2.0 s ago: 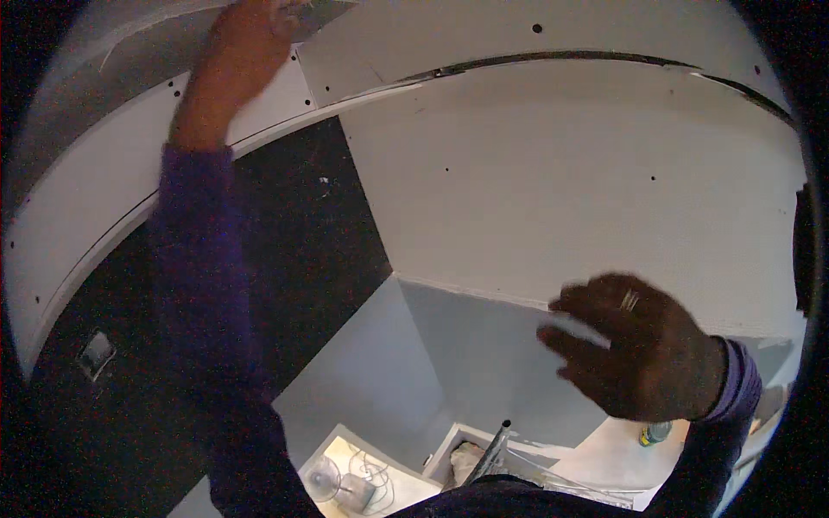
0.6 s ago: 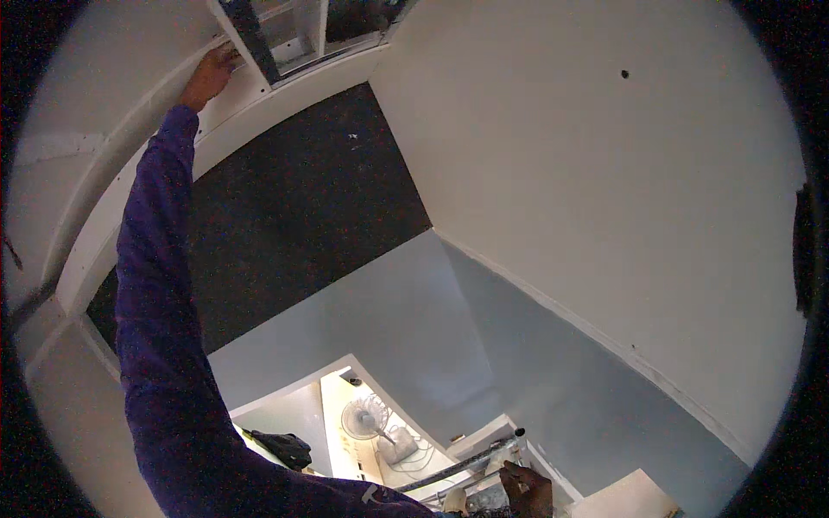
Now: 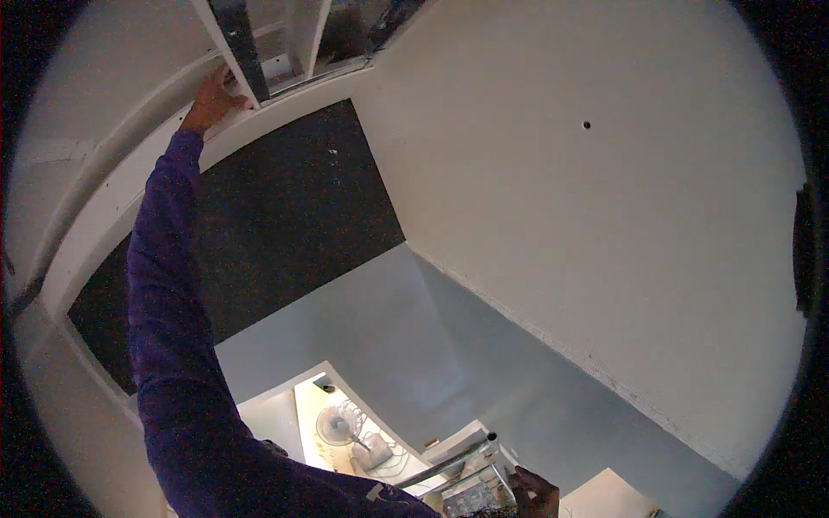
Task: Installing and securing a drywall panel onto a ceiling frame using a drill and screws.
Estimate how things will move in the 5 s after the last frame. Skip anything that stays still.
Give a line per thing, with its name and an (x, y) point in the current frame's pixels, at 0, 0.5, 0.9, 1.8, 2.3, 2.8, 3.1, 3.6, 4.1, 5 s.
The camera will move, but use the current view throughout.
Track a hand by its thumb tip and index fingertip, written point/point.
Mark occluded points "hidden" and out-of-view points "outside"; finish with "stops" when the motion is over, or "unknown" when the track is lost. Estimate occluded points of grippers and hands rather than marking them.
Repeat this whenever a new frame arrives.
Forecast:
left hand: (244, 98)/(241, 62) (238, 72)/(241, 69) (241, 76)/(251, 68) (512, 353)/(526, 338) outside unknown
right hand: (515, 484)/(521, 472) (495, 480)/(501, 465) (476, 479)/(482, 463) outside unknown

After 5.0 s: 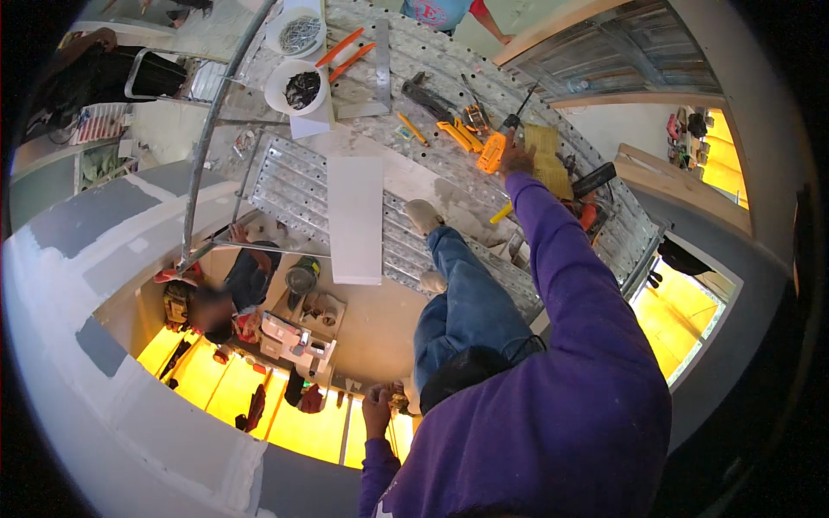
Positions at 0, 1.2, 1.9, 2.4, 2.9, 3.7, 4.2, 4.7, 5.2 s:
orange and black cordless drill: (495, 150) (477, 176) (431, 367) (454, 466) (479, 470) (532, 485) (517, 490) outside hidden
left hand: (384, 391)/(385, 388) (393, 390)/(391, 385) (449, 457)/(442, 453) outside unknown
right hand: (508, 153)/(513, 126) (491, 193)/(494, 159) (444, 339)/(422, 334) (451, 443)/(428, 458) (472, 446)/(451, 473) (525, 463)/(509, 488) (502, 490)/(493, 487) outside unknown

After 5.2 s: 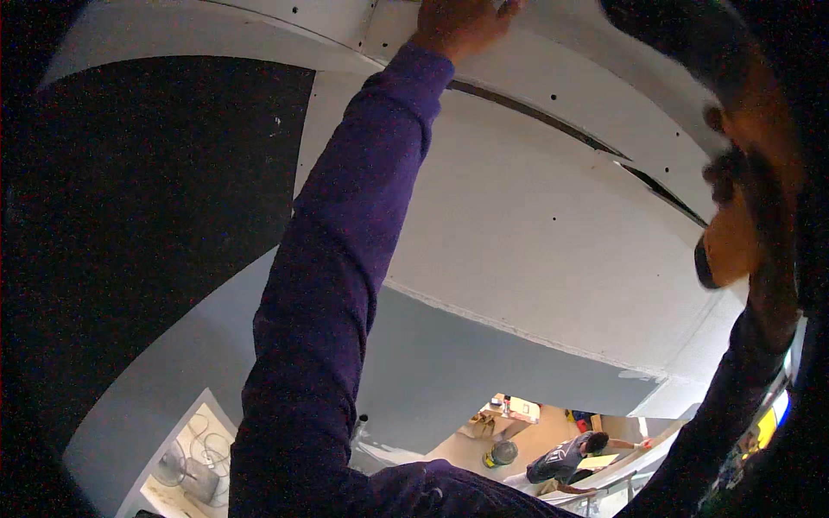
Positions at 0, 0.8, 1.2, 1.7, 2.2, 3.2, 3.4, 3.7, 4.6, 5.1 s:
orange and black cordless drill: (749, 110) (647, 14) (663, 16) (664, 14) (639, 9) (618, 7) (623, 5) outside (620, 2) outside
left hand: (526, 7)/(485, 20) (519, 14)/(474, 27) (530, 17)/(486, 31) (511, 19)/(490, 20) (496, 24)/(485, 25) (496, 30)/(488, 30) (492, 30)/(487, 33) (490, 27)/(484, 31) (494, 32)/(482, 31) (500, 29)/(490, 30)
right hand: (750, 143)/(732, 120) outside outside outside outside outside outside outside outside outside

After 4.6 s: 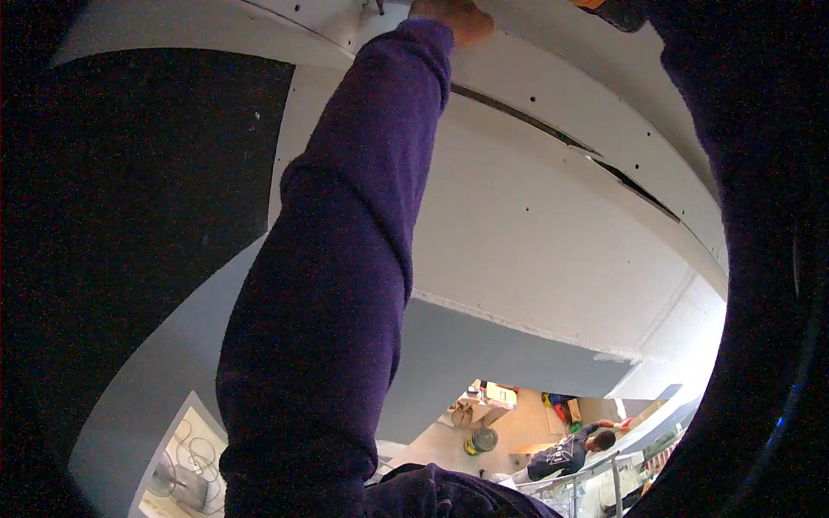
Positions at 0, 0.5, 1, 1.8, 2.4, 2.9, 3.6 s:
orange and black cordless drill: (611, 10) (598, 7) (752, 144) (621, 420) (579, 410) (580, 418) (597, 421)
left hand: (476, 28)/(462, 26) (482, 25)/(471, 26) (493, 23)/(465, 19) (358, 0)/outside outside outside (417, 82)/(423, 71)
right hand: outside outside (727, 170)/(715, 179) (609, 402)/(609, 395) (560, 408)/(564, 398) (581, 414)/(580, 401) (598, 408)/(596, 397)

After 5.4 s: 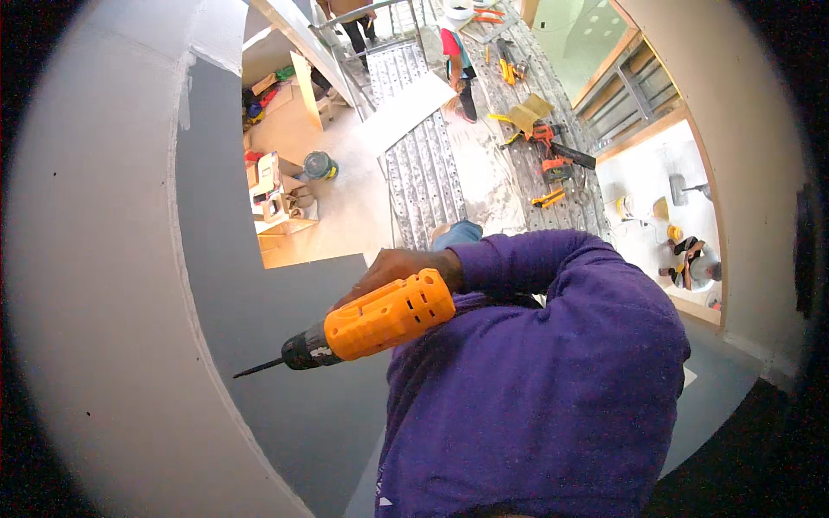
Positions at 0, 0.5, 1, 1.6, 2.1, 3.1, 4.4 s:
orange and black cordless drill: (378, 320) (397, 260) (374, 227) (373, 213) (397, 225) (432, 240) (523, 128)
right hand: (386, 330)/(338, 314) (391, 288)/(390, 283) (388, 270)/(384, 266) (394, 268)/(385, 263) (403, 276)/(388, 270) (439, 244)/(416, 250) (528, 150)/(535, 122)

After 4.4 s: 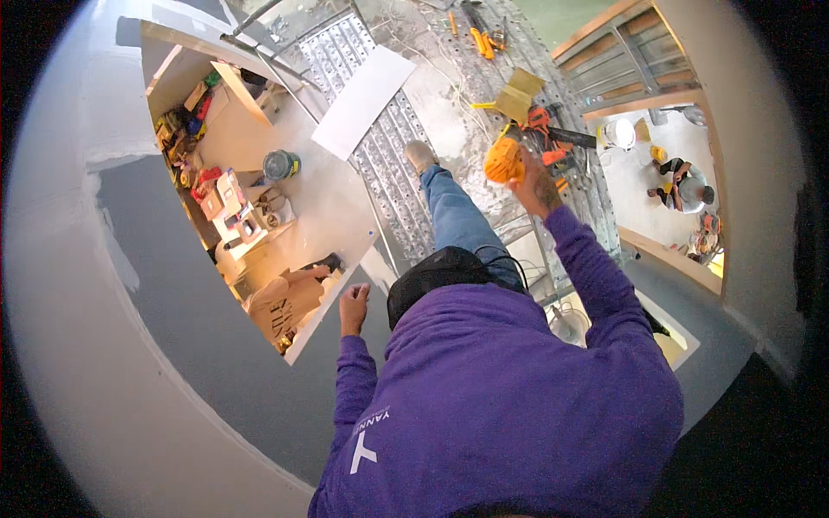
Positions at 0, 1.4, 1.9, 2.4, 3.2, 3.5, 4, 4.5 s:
orange and black cordless drill: (505, 158) (510, 73) (510, 73) (510, 73) (510, 73) hidden hidden hidden
white rectangular drywall panel: (364, 102) (364, 102) (349, 79) (304, 34) (240, 225) (231, 306) (257, 386) (297, 418)
right hand: (513, 180)/(520, 143) (424, 84)/(432, 82) (404, 65)/(407, 73) (353, 50)/(358, 53) (263, 157)/(256, 160) (221, 246)/(208, 240) (234, 268)/(214, 271) (209, 340)/(178, 341)

